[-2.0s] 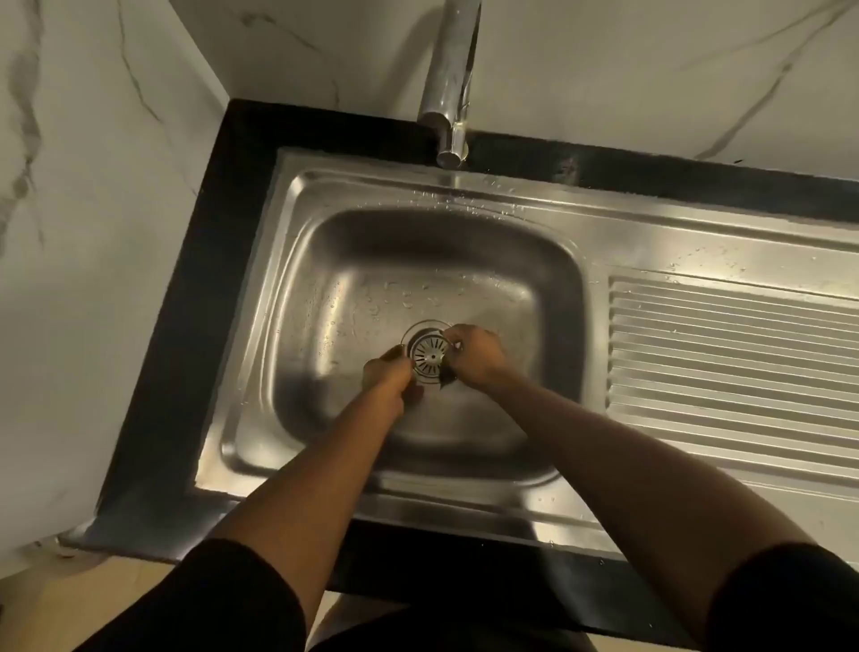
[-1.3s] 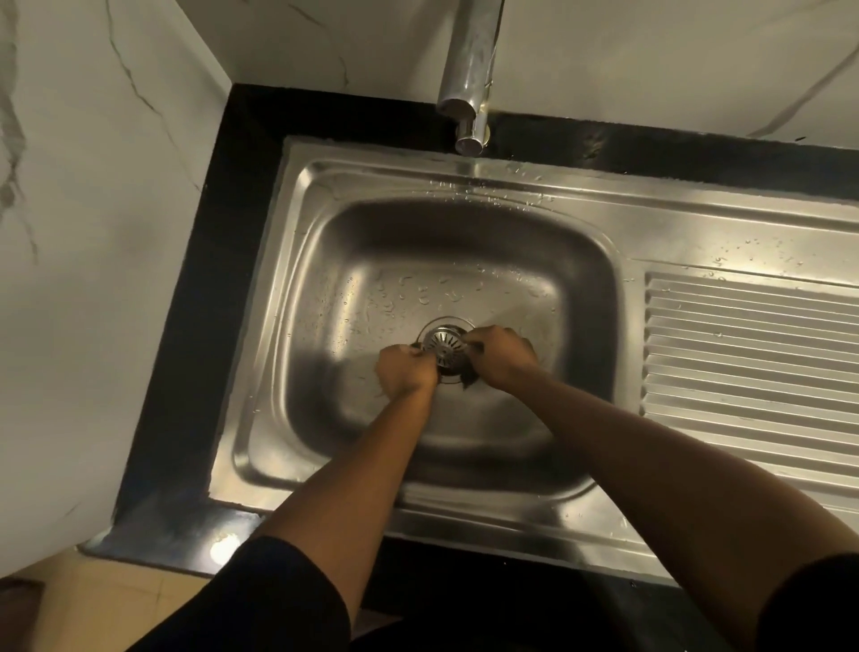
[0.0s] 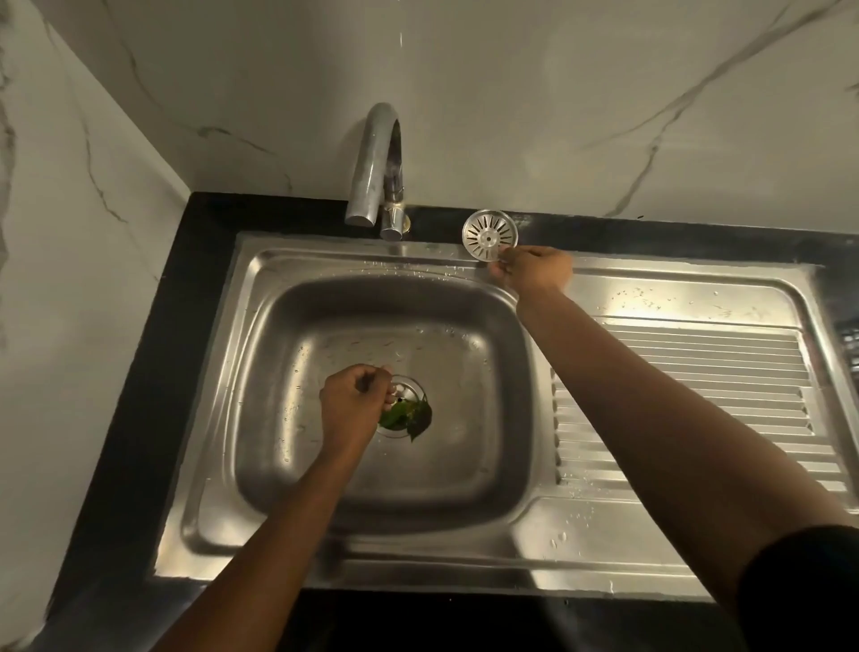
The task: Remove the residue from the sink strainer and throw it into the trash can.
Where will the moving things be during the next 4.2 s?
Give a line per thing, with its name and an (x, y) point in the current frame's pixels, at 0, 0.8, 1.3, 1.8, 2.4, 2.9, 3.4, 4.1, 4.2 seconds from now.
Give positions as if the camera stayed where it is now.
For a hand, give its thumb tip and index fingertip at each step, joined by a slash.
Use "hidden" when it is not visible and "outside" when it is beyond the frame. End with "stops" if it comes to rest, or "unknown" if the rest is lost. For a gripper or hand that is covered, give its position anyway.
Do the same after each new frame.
bunch of green leaf scraps: (409, 417) (409, 417) (393, 413) (390, 413) (381, 416) (382, 426) (404, 396) (380, 490) (354, 527)
small green-brown leaf scrap: hidden hidden (361, 410) (365, 412) (353, 401) (352, 408) (346, 414) (309, 534) (284, 570)
left hand: (384, 368)/(391, 380) (366, 391)/(362, 379) (362, 417)/(362, 402) (358, 416)/(367, 410) (338, 407)/(348, 394) (339, 414)/(347, 403) (336, 416)/(343, 404) (304, 533)/(296, 528) (282, 569)/(272, 565)
right hand: (495, 258)/(503, 258) (481, 277)/(472, 288) (417, 425)/(385, 399) (413, 410)/(401, 403) (393, 426)/(382, 401) (394, 430)/(387, 417) (407, 408)/(403, 407) (376, 499)/(375, 483) (352, 533)/(349, 514)

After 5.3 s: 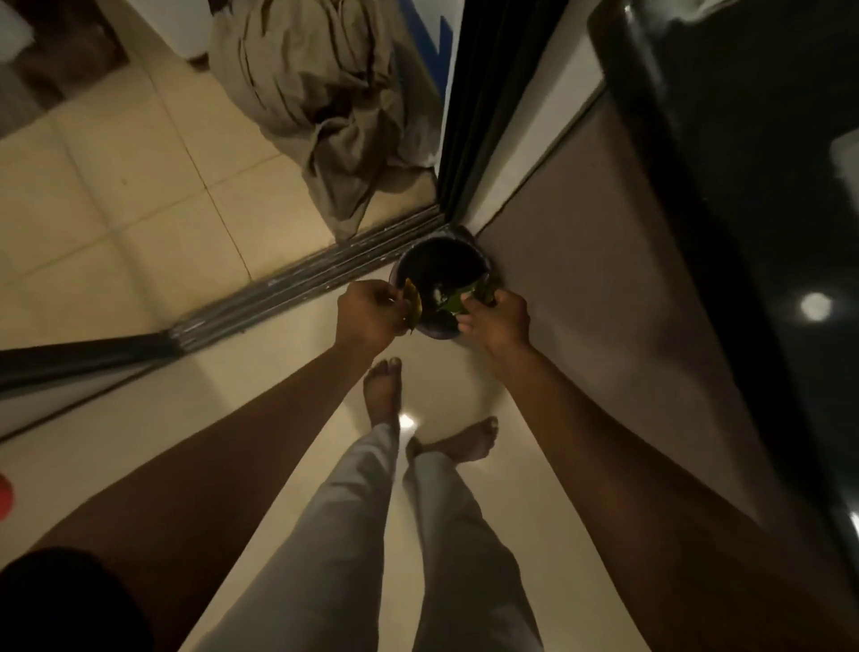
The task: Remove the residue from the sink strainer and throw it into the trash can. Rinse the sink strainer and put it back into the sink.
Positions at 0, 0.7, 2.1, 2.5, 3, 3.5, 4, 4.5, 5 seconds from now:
bunch of green leaf scraps: (468, 294) (440, 278) hidden hidden hidden hidden hidden hidden hidden
left hand: (403, 308)/(405, 309) (411, 303)/(415, 285) unknown
right hand: (466, 302)/(476, 297) (448, 290)/(463, 281) unknown

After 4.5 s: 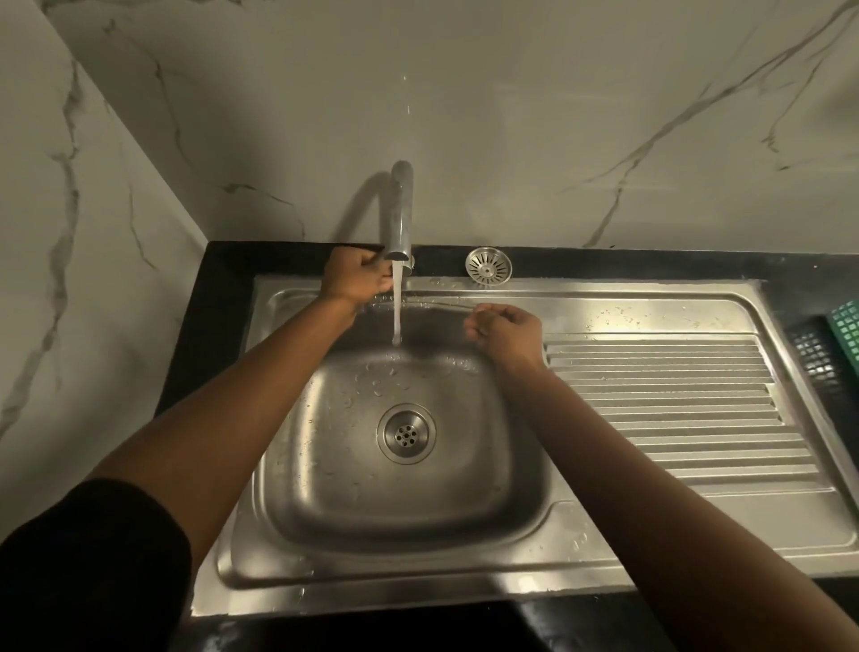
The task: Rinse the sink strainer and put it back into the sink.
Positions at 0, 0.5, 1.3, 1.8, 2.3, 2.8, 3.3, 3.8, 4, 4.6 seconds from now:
round metal sink strainer: (489, 266) (488, 266) (402, 343) (368, 338) (419, 317) (374, 323) (426, 311) (379, 322) (412, 323) (430, 382)
left hand: (390, 264)/(395, 269) (364, 322)/(366, 313) (377, 349)/(384, 348) (341, 346)/(340, 342) (385, 327)/(392, 324) (351, 340)/(350, 324) (396, 308)/(398, 297) (348, 324)/(349, 311) (382, 322)/(384, 307) (361, 294)/(357, 268)
right hand: (477, 317)/(476, 313) (495, 277)/(504, 284) (428, 338)/(426, 348) (393, 325)/(398, 331) (445, 302)/(434, 297) (408, 306)/(400, 309) (458, 306)/(455, 302) (413, 306)/(406, 307) (444, 310)/(438, 305) (459, 386)/(453, 383)

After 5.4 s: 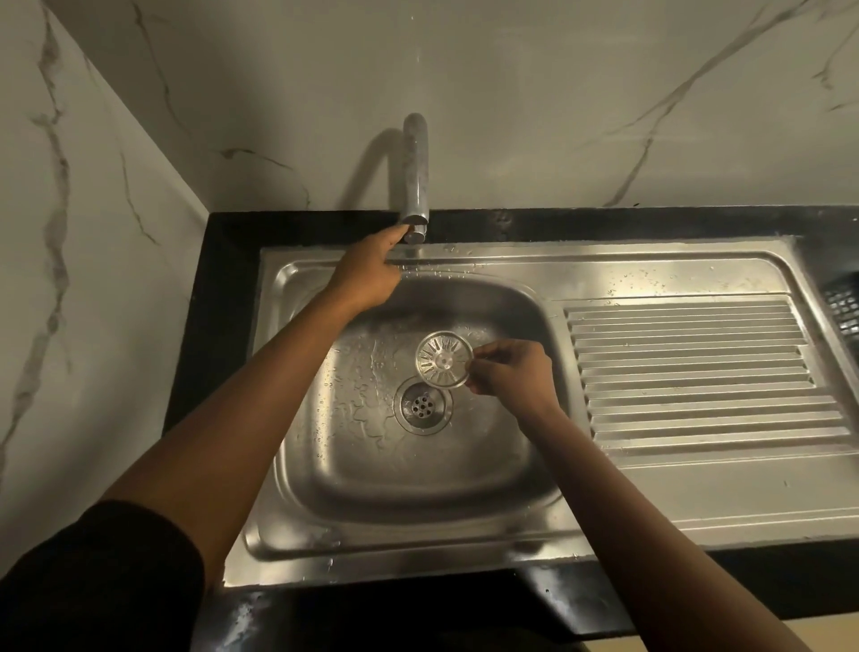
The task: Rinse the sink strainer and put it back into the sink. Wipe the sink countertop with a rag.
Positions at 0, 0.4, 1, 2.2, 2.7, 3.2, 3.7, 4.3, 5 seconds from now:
round metal sink strainer: (444, 359) (433, 379) (423, 404) stops
left hand: (384, 268)/(404, 218) (399, 356)/(400, 353) (399, 409)/(400, 408) (410, 398)/(415, 397) (492, 432)/(495, 424) (837, 503)/(851, 494) outside outside outside
right hand: (474, 368)/(474, 363) (461, 386)/(461, 381) (446, 415)/(445, 407) (469, 406)/(461, 400) (539, 440)/(532, 419) outside outside outside outside

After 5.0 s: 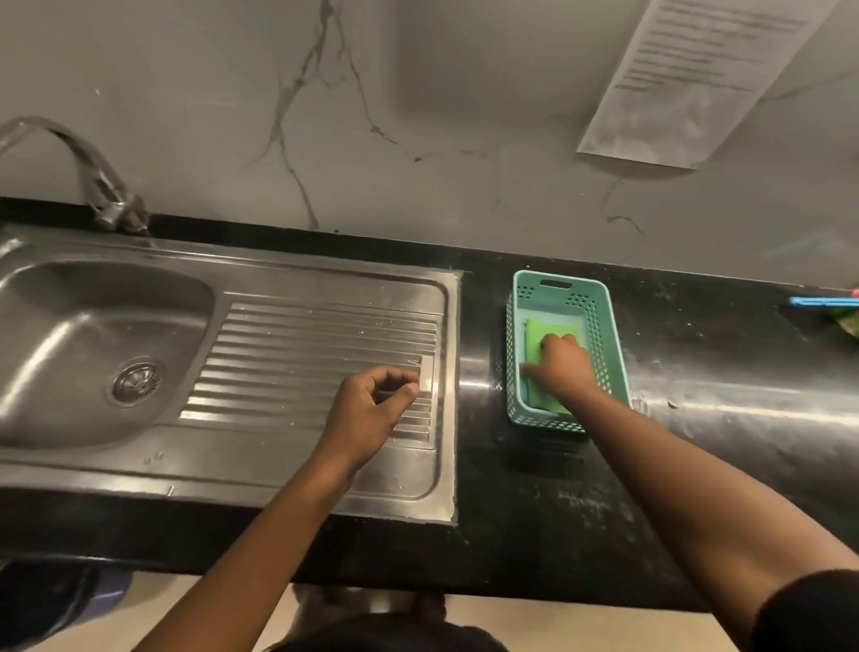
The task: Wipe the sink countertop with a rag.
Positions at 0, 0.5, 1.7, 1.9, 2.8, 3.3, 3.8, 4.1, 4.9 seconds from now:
green rag: (550, 358) (525, 267) (422, 370) (411, 417) (404, 352) (279, 343) (411, 357) (334, 353) (389, 331)
left hand: (414, 385)/(421, 378) (366, 374)/(374, 365) (310, 351)/(317, 343) (314, 347)/(323, 341) (253, 335)/(260, 328) (212, 312)/(221, 305) (206, 342)/(215, 335) (186, 326)/(195, 320) (178, 317)/(189, 312)
right hand: (529, 367)/(546, 359) (544, 265)/(539, 268) (418, 400)/(412, 363) (397, 447)/(397, 419) (369, 344)/(391, 320) (246, 365)/(243, 332) (378, 347)/(402, 329) (293, 346)/(327, 328) (364, 335)/(382, 315)

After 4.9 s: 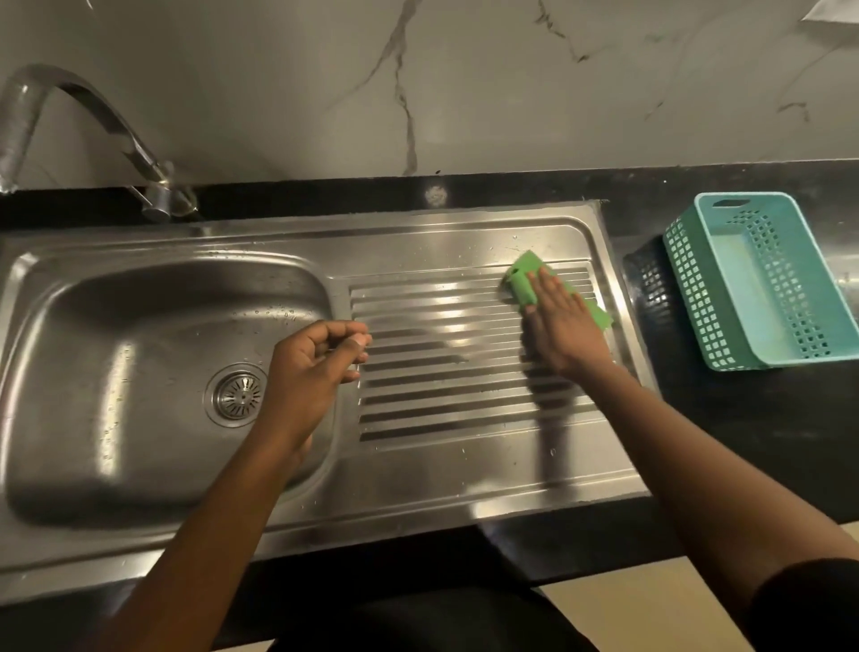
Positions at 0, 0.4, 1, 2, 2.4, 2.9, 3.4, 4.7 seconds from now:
green rag: (554, 293) (483, 304) (484, 285) (449, 259) (508, 250) (389, 279) (491, 273) (393, 374)
left hand: (357, 336)/(365, 327) (339, 325)/(348, 316) (331, 325)/(337, 315) (316, 318)/(324, 306) (320, 321)/(327, 309) (309, 336)/(315, 324) (289, 348)/(295, 336) (350, 373)/(359, 363)
right hand: (533, 304)/(537, 274) (445, 298)/(475, 276) (464, 302)/(465, 272) (434, 282)/(427, 251) (473, 240)/(501, 227) (385, 312)/(364, 281) (454, 279)/(472, 254) (366, 417)/(356, 372)

